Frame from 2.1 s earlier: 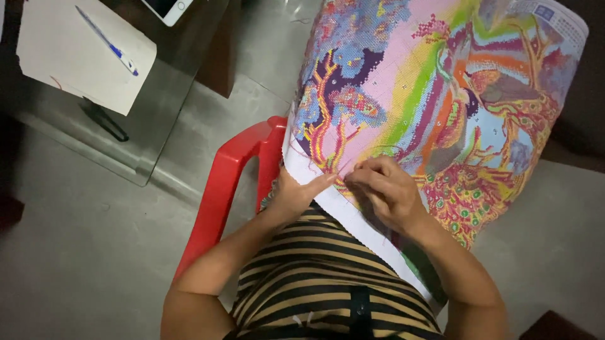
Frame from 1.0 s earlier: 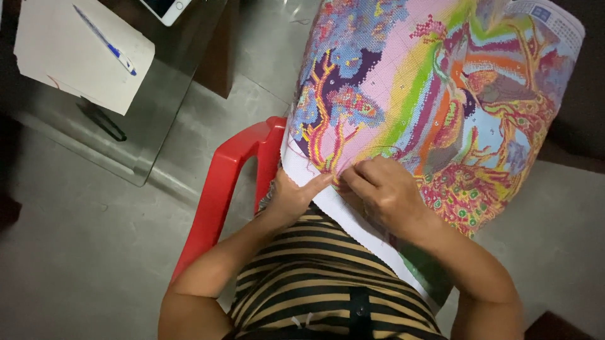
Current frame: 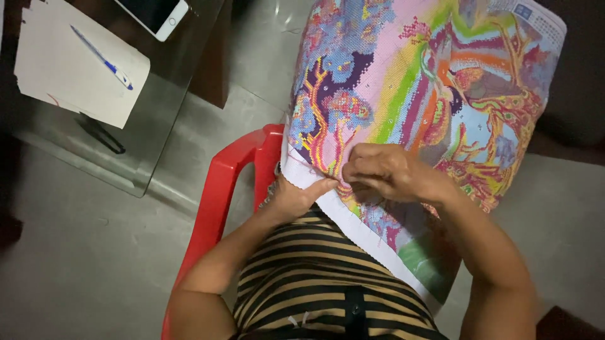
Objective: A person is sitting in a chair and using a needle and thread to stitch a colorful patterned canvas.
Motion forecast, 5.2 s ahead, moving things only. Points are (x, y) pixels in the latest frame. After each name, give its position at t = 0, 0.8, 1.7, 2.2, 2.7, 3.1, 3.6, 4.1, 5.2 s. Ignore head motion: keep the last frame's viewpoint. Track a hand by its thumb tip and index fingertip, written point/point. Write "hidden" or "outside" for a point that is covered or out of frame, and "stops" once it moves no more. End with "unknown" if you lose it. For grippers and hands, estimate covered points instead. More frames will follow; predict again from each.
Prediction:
needle with red thread: (342, 178) (341, 179) (342, 179) (342, 179) (342, 179) (342, 179) (343, 177) (358, 173) (330, 223)
left hand: (342, 178)/(321, 148) (337, 186)/(327, 153) (337, 186)/(331, 155) (334, 186)/(330, 154) (333, 185)/(330, 153) (336, 184)/(331, 148) (334, 180)/(334, 156) (337, 180)/(335, 153) (335, 173)/(325, 141)
right hand: (346, 179)/(342, 181) (352, 174)/(343, 180) (354, 178)/(337, 177) (355, 177)/(341, 180) (357, 176)/(340, 180) (353, 181)/(348, 189) (352, 185)/(343, 182) (364, 182)/(362, 170) (323, 237)/(321, 233)

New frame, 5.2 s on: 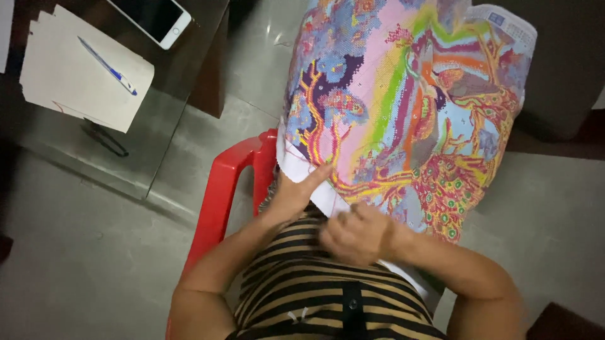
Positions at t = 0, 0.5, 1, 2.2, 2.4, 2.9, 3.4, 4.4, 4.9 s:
needle with red thread: (331, 217) (336, 199) (340, 182) (339, 181) (339, 180) (419, 308) (342, 168) (334, 170) (333, 169)
left hand: (333, 170)/(322, 141) (338, 165)/(323, 134) (337, 180)/(318, 146) (329, 186)/(320, 155) (330, 185)/(322, 153) (322, 154)/(315, 138) (328, 175)/(323, 172) (331, 173)/(323, 161) (330, 178)/(323, 163)

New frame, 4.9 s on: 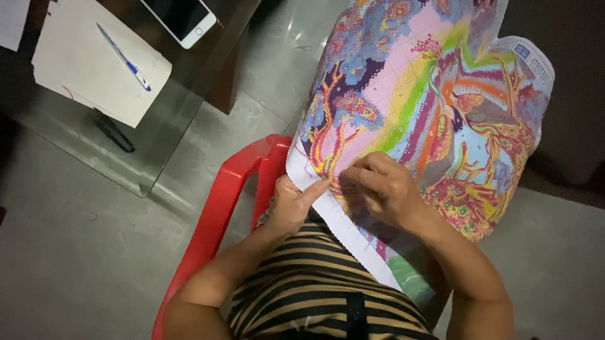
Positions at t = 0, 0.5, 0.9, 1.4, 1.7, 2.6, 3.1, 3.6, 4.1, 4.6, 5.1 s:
needle with red thread: (337, 177) (335, 177) (338, 174) (338, 173) (342, 173) (332, 174) outside (516, 130) (338, 179) (356, 164) (339, 152)
left hand: (334, 185)/(328, 169) (334, 184)/(329, 169) (331, 186)/(325, 172) (335, 185)/(329, 169) (333, 181)/(329, 166) (335, 168)/(332, 160) (338, 173)/(333, 158) (334, 174)/(330, 159) (344, 181)/(332, 165) (328, 170)/(315, 156) (334, 176)/(324, 154)
right hand: (353, 177)/(346, 178) (348, 177)/(339, 178) (352, 171)/(341, 174) (348, 173)/(338, 179) (357, 174)/(348, 175) (334, 189)/(331, 186) outside (569, 140)/(577, 138) (355, 182)/(346, 180) (363, 168)/(357, 166) (352, 178)/(344, 172)

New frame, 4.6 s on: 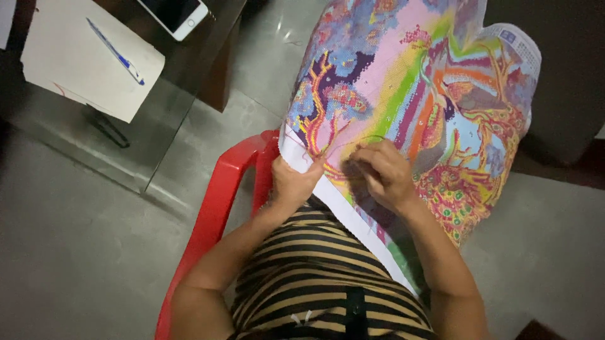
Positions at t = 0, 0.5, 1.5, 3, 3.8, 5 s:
needle with red thread: (352, 155) (334, 144) (338, 170) stops
left hand: (325, 163)/(311, 150) (331, 168)/(319, 147) (332, 170)/(321, 156) (325, 181)/(313, 162) (338, 180)/(329, 156) (339, 182)/(328, 146)
right hand: (359, 159)/(353, 157) (349, 169)/(340, 163) (351, 171)/(343, 172) (348, 166)/(341, 169) (350, 175)/(346, 180) (350, 171)/(344, 175)

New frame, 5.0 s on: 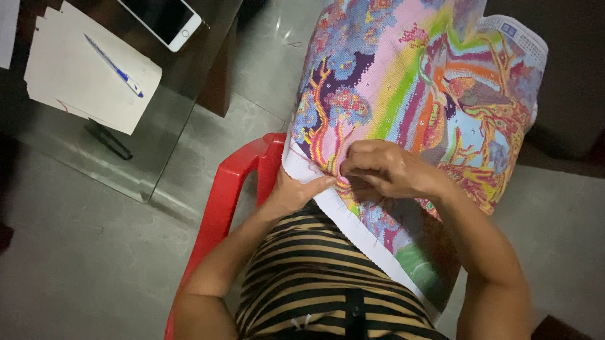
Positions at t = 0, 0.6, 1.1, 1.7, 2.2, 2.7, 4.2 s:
right hand: (349, 173)/(343, 177) (352, 177)/(345, 180) (351, 176)/(342, 178) (350, 177)/(343, 177) (351, 176)/(342, 178) (346, 178)/(347, 182) (340, 190)/(334, 184)

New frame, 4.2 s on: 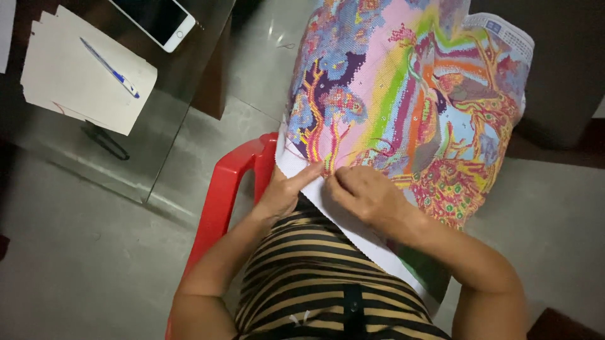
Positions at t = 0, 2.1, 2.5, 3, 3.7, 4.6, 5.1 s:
needle with red thread: (330, 175) (462, 165) (416, 163) (344, 187) (340, 183) (354, 171) (336, 178)
left hand: (330, 170)/(322, 140) (333, 176)/(323, 153) (332, 180)/(320, 151) (334, 188)/(317, 155) (333, 188)/(317, 155) (336, 193)/(321, 155) (333, 186)/(319, 151)
right hand: (335, 186)/(330, 181) (502, 163)/(509, 173) (437, 159)/(425, 157) (358, 190)/(353, 187) (352, 185)/(347, 186) (361, 180)/(357, 172) (348, 181)/(340, 178)

